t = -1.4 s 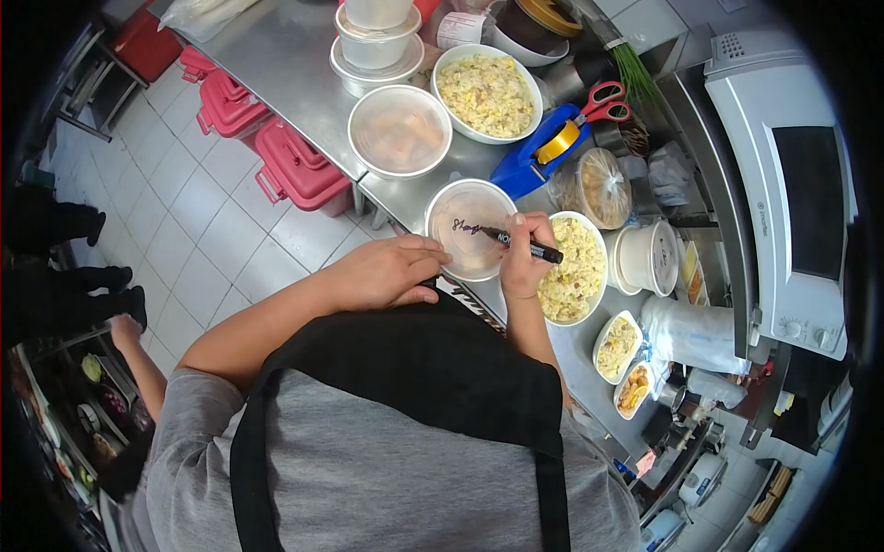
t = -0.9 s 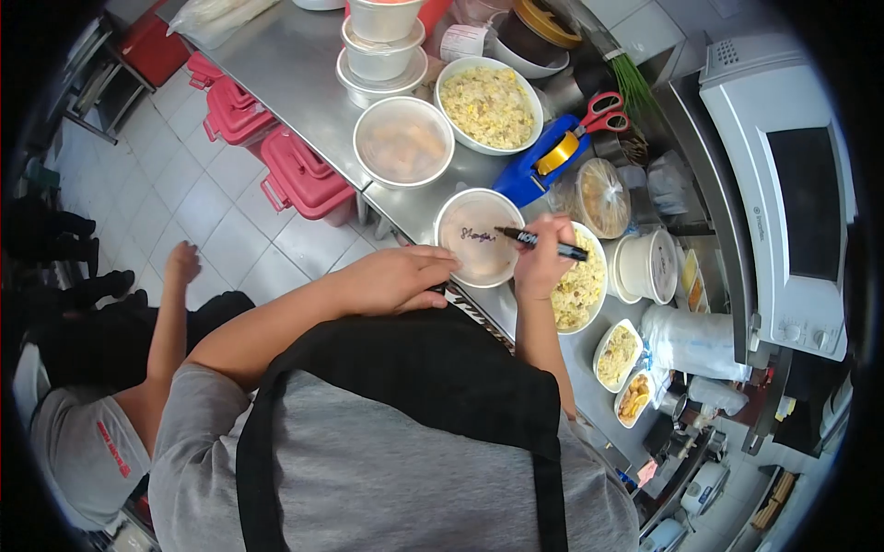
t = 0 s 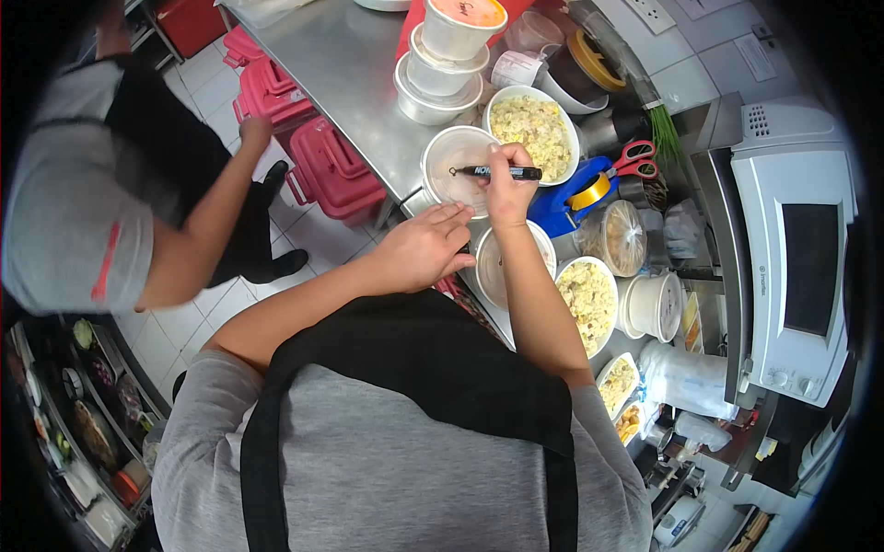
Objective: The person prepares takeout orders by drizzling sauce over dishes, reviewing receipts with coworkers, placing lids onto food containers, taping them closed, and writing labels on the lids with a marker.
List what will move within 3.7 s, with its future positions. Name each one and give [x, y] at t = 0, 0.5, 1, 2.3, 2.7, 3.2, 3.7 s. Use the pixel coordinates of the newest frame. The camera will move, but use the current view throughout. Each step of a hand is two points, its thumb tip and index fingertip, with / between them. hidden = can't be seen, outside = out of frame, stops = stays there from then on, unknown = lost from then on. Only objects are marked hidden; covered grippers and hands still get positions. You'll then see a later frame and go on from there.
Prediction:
black marker: [497, 172] [507, 173] [519, 173] [572, 309] [655, 382] hidden hidden
white lidded takeout tub: [511, 265] [511, 265] [511, 265] [511, 265] [522, 273] [525, 211] [557, 209]
right hand: [491, 147]/[494, 165] [502, 147]/[505, 165] [512, 149]/[515, 167] [584, 326]/[596, 322] [648, 391]/[651, 391] [683, 364]/[691, 362] [538, 370]/[543, 370]

